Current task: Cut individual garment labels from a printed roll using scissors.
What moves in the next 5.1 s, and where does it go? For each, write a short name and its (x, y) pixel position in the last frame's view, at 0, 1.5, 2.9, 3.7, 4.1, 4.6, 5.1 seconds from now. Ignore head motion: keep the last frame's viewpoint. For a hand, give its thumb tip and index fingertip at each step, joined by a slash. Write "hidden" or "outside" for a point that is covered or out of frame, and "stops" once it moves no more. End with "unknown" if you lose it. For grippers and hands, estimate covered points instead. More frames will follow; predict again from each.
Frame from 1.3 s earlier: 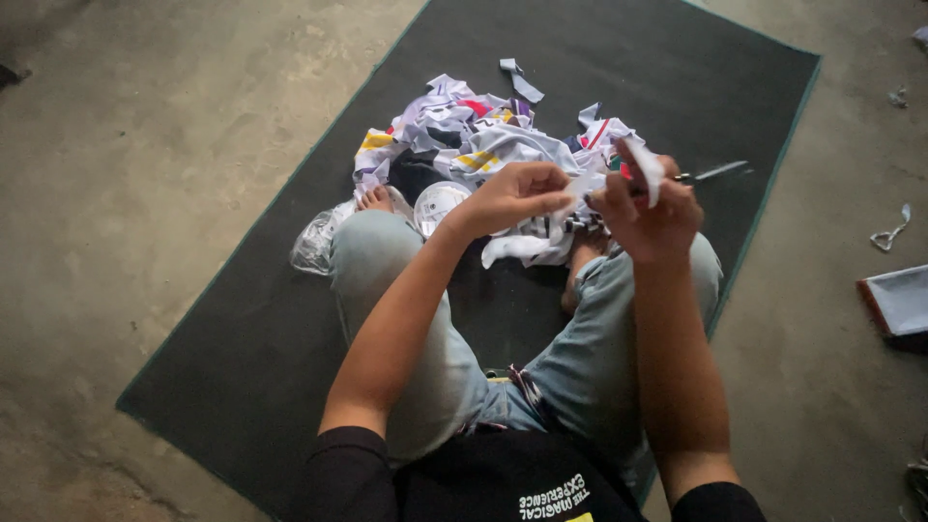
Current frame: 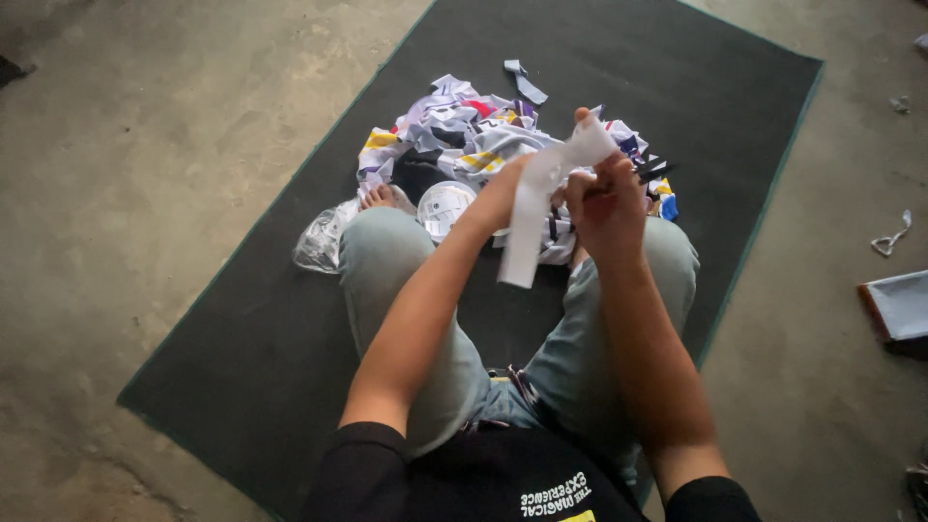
thread snips with red handle: (638, 171) (694, 169) (560, 220) (567, 177) (601, 172) (594, 175) (624, 154)
white printed label strip: (536, 188) (534, 134) (517, 173) (546, 165) (558, 187) (556, 217) (571, 192)
left hand: (563, 193)/(564, 172) (494, 110)/(491, 89) (479, 141)/(463, 78) (543, 150)/(545, 139) (549, 136)/(544, 137) (580, 169)/(585, 145) (566, 212)/(559, 160)
right hand: (632, 158)/(596, 154) (672, 151)/(677, 149) (523, 230)/(535, 238) (537, 166)/(546, 190) (565, 159)/(572, 183) (565, 172)/(570, 190) (585, 145)/(590, 168)

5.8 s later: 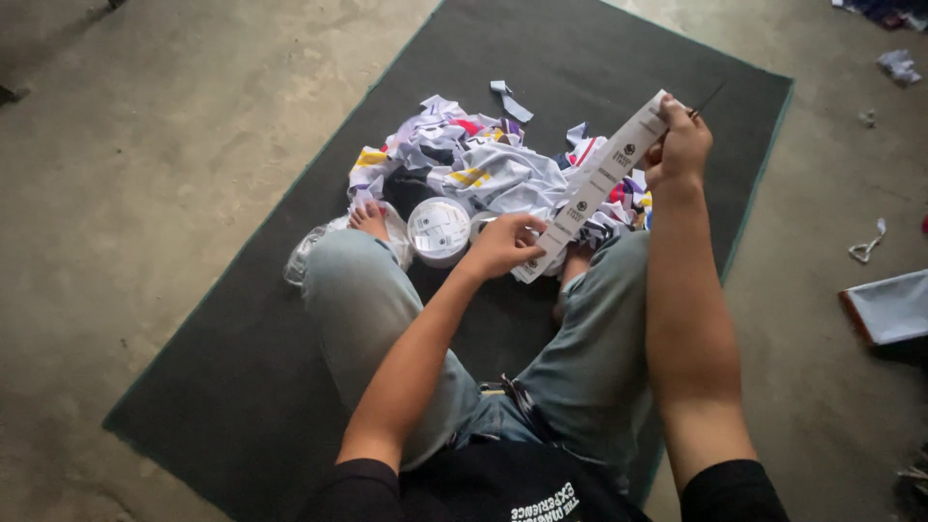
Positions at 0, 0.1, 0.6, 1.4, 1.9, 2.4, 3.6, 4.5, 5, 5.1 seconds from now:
thread snips with red handle: (696, 110) (700, 114) (681, 120) (674, 108) (644, 107) (585, 118) (572, 131) (584, 134) stops
white printed label strip: (594, 186) (596, 189) (595, 204) (593, 199) (573, 150) (538, 150) (522, 154) (528, 185) stops
left hand: (542, 253)/(548, 228) (537, 257)/(543, 235) (536, 284)/(540, 275) (534, 286)/(540, 282) (516, 134)/(518, 116) (542, 125)/(538, 112) (521, 136)/(513, 132) (550, 164)/(547, 128) (544, 149)/(543, 125) (542, 149)/(540, 121)
right hand: (665, 102)/(666, 116) (669, 101)/(669, 114) (652, 105)/(656, 118) (647, 91)/(645, 108) (613, 112)/(614, 120) (550, 117)/(553, 123) (528, 145)/(539, 130) (538, 152)/(547, 135) stops

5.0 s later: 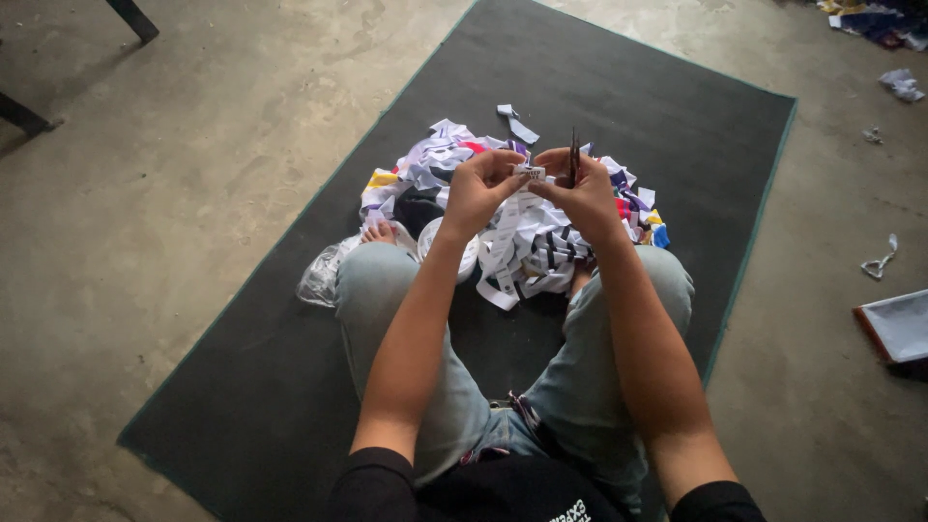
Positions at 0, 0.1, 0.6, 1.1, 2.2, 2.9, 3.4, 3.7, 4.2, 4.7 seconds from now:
thread snips with red handle: (573, 161) (573, 161) (579, 159) (590, 157) (591, 159) (589, 160) (595, 162) (585, 165) (589, 161) (594, 162)
right hand: (528, 183)/(537, 160) (529, 179)/(537, 160) (530, 181)/(541, 160) (537, 179)/(549, 158) stops

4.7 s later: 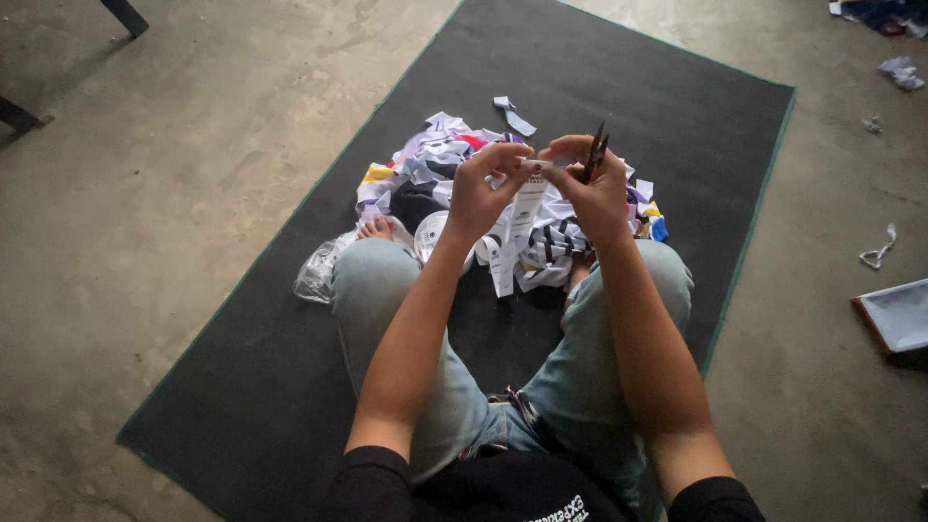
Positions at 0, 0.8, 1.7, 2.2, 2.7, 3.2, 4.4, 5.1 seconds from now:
thread snips with red handle: (594, 154) (590, 154) (592, 155) (593, 156) (690, 151) (602, 163) (793, 191) (678, 168)
white printed label strip: (523, 212) (525, 210) (526, 211) (525, 210) (572, 175) (531, 214) (555, 186) (569, 248)
left hand: (535, 166)/(534, 146) (538, 169)/(536, 144) (536, 167)/(537, 154) (547, 189)/(541, 171) (513, 228)/(506, 226) (547, 183)/(548, 203) (370, 150)/(388, 142) (497, 237)/(491, 212)
right hand: (539, 167)/(550, 144) (542, 167)/(552, 147) (540, 170)/(551, 147) (548, 163)/(558, 146) (641, 142)/(647, 131) (575, 158)/(576, 155) (730, 214)/(760, 220) (637, 162)/(646, 176)

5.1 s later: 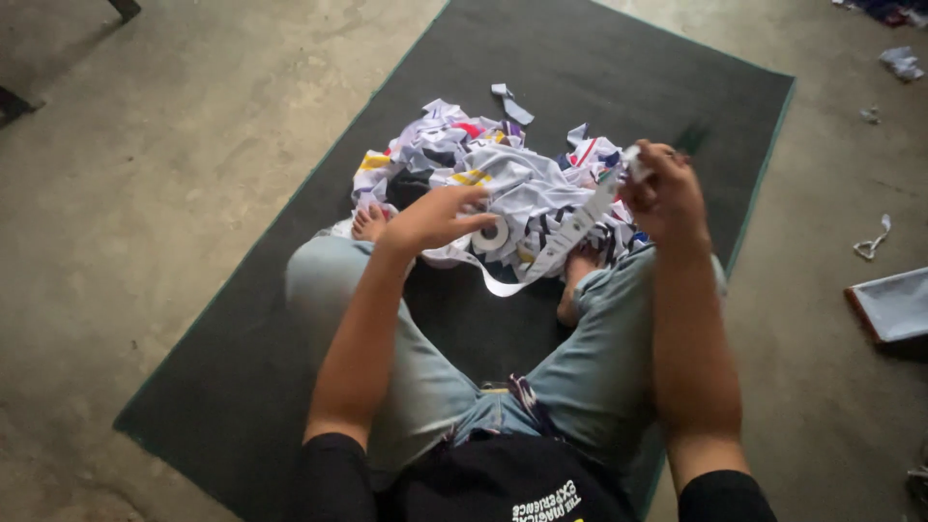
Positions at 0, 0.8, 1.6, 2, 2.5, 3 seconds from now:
thread snips with red handle: (680, 151) (571, 111) (599, 79) (630, 67) (608, 77) (595, 103)
white printed label strip: (570, 232) (542, 186) (538, 131) (561, 128) (559, 148) (551, 117)
left hand: (498, 220)/(492, 195) (559, 172)/(554, 164) (553, 131)/(550, 116) (561, 150)/(564, 98) (556, 146)/(571, 123) (552, 134)/(566, 90)
right hand: (639, 145)/(647, 159) (552, 157)/(564, 149) (550, 97)/(559, 81) (580, 81)/(593, 70) (593, 96)/(596, 89) (569, 121)/(570, 116)

